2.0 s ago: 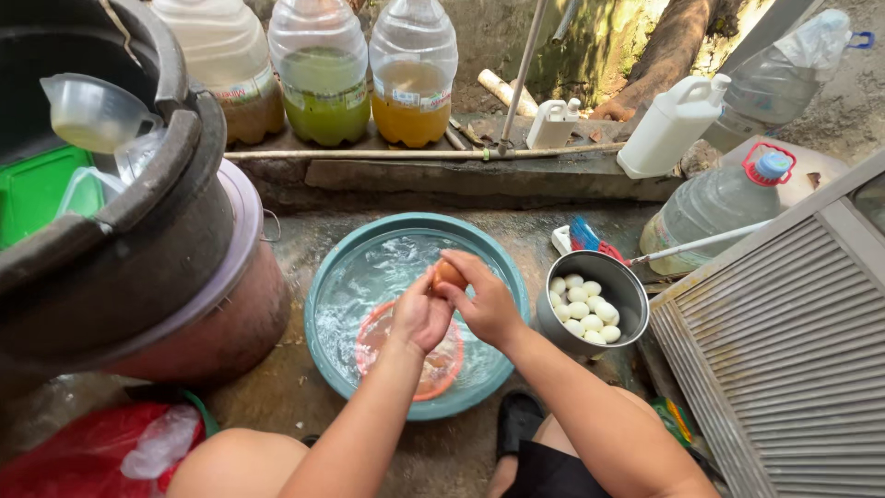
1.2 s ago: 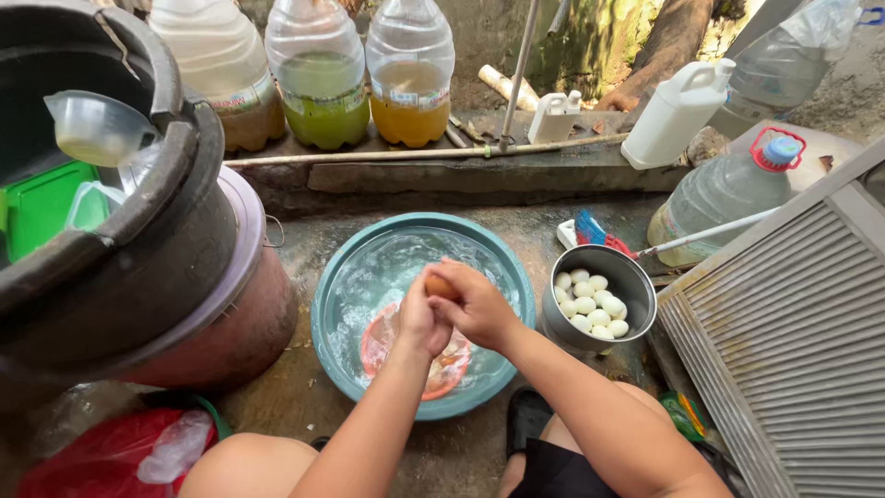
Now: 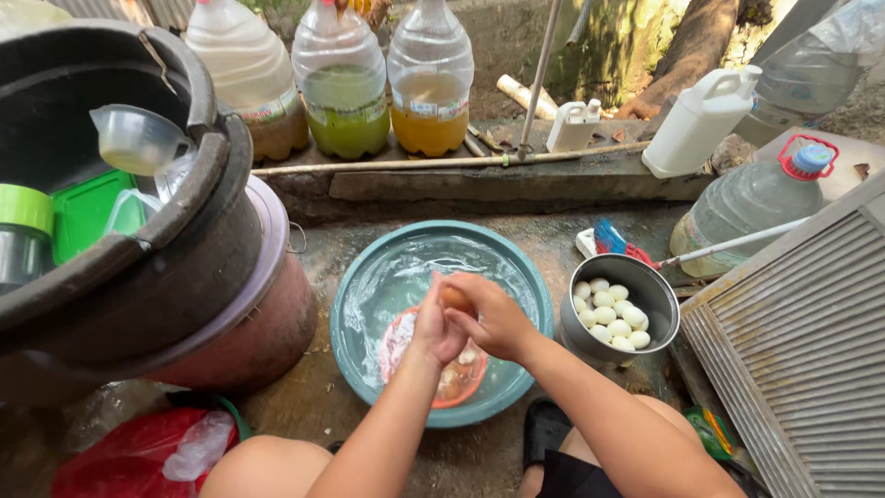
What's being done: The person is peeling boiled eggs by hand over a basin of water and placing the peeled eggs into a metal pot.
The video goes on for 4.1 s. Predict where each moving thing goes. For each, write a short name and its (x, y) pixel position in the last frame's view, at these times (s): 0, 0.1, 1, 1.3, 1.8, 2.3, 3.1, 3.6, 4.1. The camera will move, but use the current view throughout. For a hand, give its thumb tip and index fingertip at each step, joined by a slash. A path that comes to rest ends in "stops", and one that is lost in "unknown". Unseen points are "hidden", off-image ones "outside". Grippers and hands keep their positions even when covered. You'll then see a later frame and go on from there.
boiled egg, brown shell and white inside: (454, 300) (456, 305) (435, 277) (451, 268) (473, 278) (457, 280) (457, 275) (449, 273) (459, 278)
left hand: (438, 282)/(468, 282) (439, 285)/(470, 282) (420, 272)/(425, 260) (448, 276)/(438, 253) (474, 289)/(466, 266) (469, 294)/(453, 266) (461, 287)/(454, 259) (446, 276)/(443, 257) (465, 287)/(458, 264)
right hand: (454, 319)/(455, 284) (452, 320)/(451, 286) (469, 346)/(463, 322) (487, 267)/(478, 256) (484, 269)/(482, 265) (468, 273)/(467, 265) (474, 280)/(468, 266) (474, 290)/(478, 286) (468, 276)/(461, 266)

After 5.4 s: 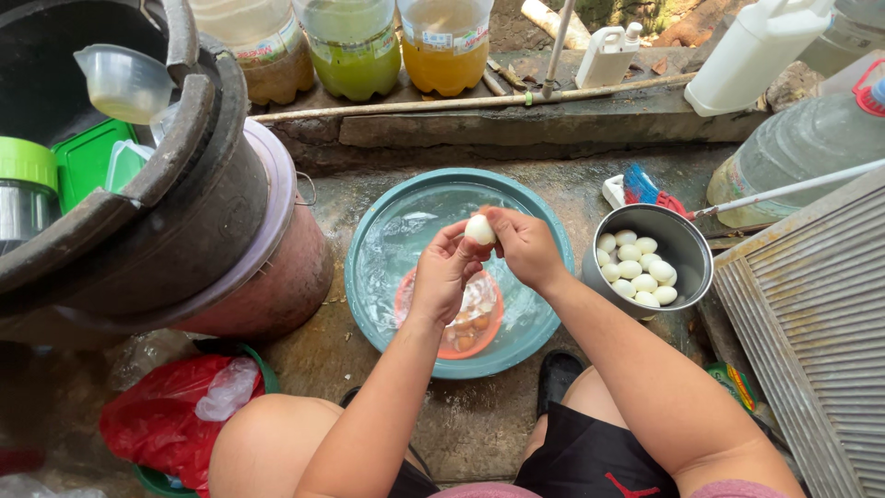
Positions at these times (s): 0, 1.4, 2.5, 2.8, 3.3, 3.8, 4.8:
boiled egg, brown shell and white inside: (480, 228) (478, 229) (441, 308) (435, 320) (435, 316) (438, 295) (446, 231)
left hand: (472, 238)/(475, 222) (453, 236)/(462, 217) (440, 313)/(429, 318) (433, 296)/(436, 301) (437, 300)/(440, 299) (453, 303)/(450, 309) (453, 241)/(446, 216)
right hand: (493, 215)/(479, 217) (489, 213)/(484, 209) (487, 321)/(474, 316) (480, 311)/(467, 305) (497, 311)/(477, 310) (479, 300)/(474, 294) (464, 233)/(457, 224)

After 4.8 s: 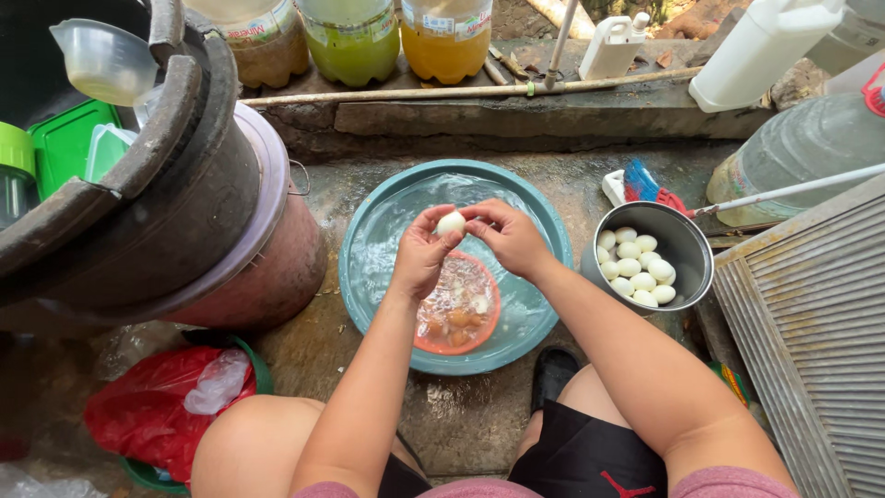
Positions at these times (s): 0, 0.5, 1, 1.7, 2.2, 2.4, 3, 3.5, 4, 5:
boiled egg, brown shell and white inside: (451, 224) (464, 227) (462, 229) (454, 247) (567, 239) (620, 250) (613, 231) hidden hidden hidden
left hand: (457, 235)/(450, 209) (465, 237)/(463, 210) (463, 237)/(463, 214) (449, 235)/(453, 231) (495, 262)/(497, 269) (455, 311)/(443, 304) (465, 332)/(462, 332) (465, 320)/(460, 312) (462, 308)/(453, 310) (453, 310)/(444, 294)
right hand: (469, 228)/(462, 218) (477, 218)/(480, 215) (473, 224)/(473, 218) (474, 264)/(473, 229) (558, 253)/(562, 232) (611, 259)/(619, 239) (607, 243)/(627, 235) (511, 247)/(515, 233) (512, 258)/(513, 243) (625, 336)/(572, 367)

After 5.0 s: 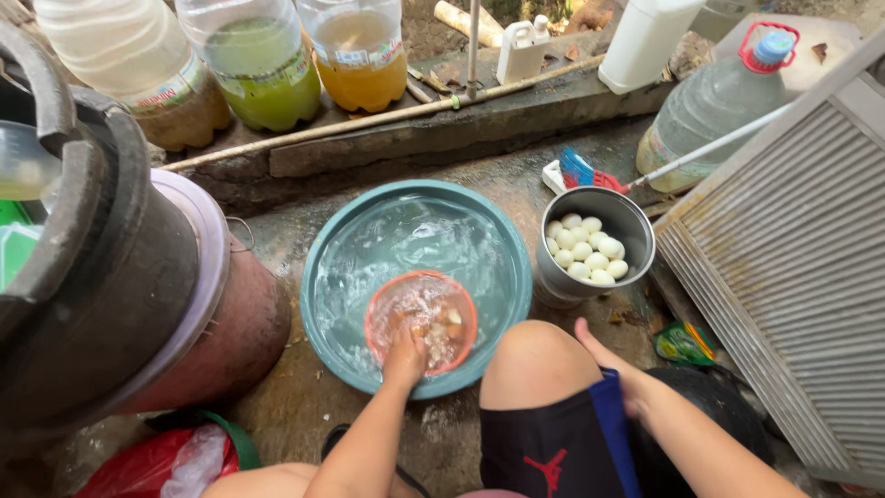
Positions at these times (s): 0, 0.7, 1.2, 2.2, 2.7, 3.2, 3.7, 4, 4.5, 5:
boiled egg, brown shell and white inside: hidden (406, 333) (403, 336) (409, 336) (408, 340) (404, 336) (406, 315) (407, 300) (410, 268) (417, 262)
left hand: (419, 334)/(408, 319) (412, 343)/(399, 326) (407, 345)/(396, 329) (411, 350)/(401, 332) (411, 347)/(400, 331) (406, 338)/(401, 324) (434, 342)/(424, 341) (438, 295)/(436, 290) (385, 257)/(405, 249) (394, 256)/(417, 245)
right hand: (581, 324)/(541, 365) (571, 358)/(561, 323) (607, 336)/(619, 282) (575, 356)/(538, 371) (561, 343)/(543, 339) (590, 246)/(505, 249) (458, 334)/(449, 325) (441, 314)/(418, 304) (427, 265)/(412, 247) (414, 286)/(410, 249)

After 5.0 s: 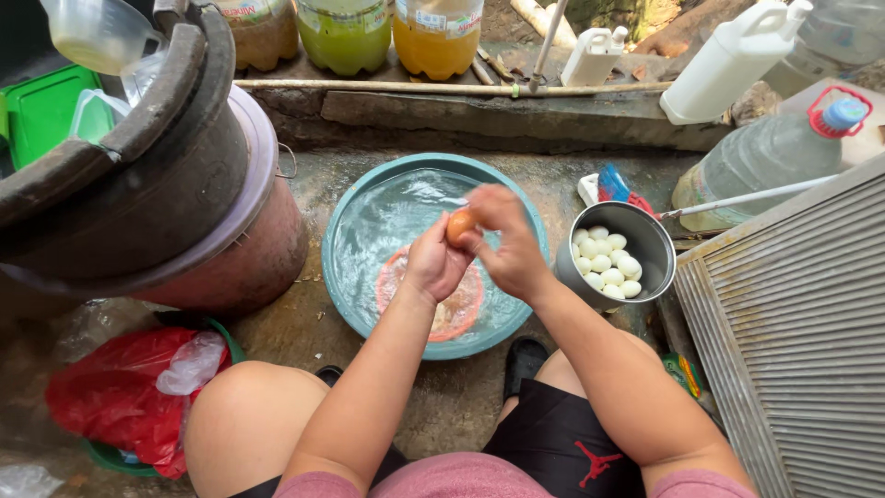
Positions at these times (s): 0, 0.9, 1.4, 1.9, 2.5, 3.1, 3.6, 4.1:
boiled egg, brown shell and white inside: (460, 227) (479, 248) (475, 242) (471, 244) (466, 245) hidden hidden (452, 251)
brown egg: hidden (511, 211) (503, 200) (491, 198) (486, 222) hidden hidden hidden
left hand: (441, 216)/(464, 212) (465, 226)/(489, 221) (464, 225)/(487, 217) (459, 225)/(483, 218) (453, 224)/(473, 219) (451, 225)/(470, 219) (444, 228)/(465, 221) (443, 231)/(463, 224)
right hand: (465, 241)/(472, 205) (488, 232)/(486, 212) (488, 231)/(478, 201) (468, 242)/(465, 210) (478, 234)/(468, 210) (456, 247)/(451, 218) (454, 250)/(446, 232) (462, 248)/(445, 229)

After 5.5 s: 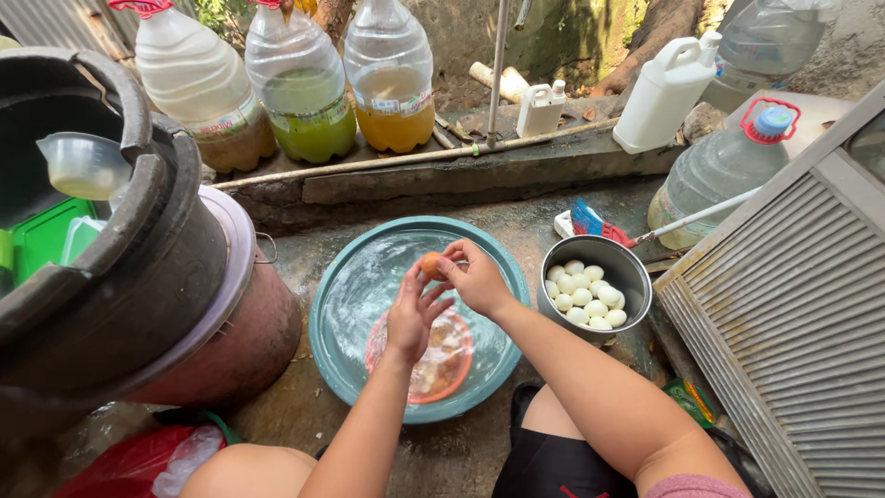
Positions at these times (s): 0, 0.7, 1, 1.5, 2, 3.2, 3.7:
boiled egg, brown shell and white inside: (433, 264) (424, 272) (427, 267) (417, 276) (425, 279) stops
right hand: (441, 261)/(442, 257) (433, 257)/(432, 258) (444, 242)/(443, 244) (422, 262)/(413, 257) (441, 240)/(434, 246) (431, 253)/(429, 248) (422, 260)/(419, 263)

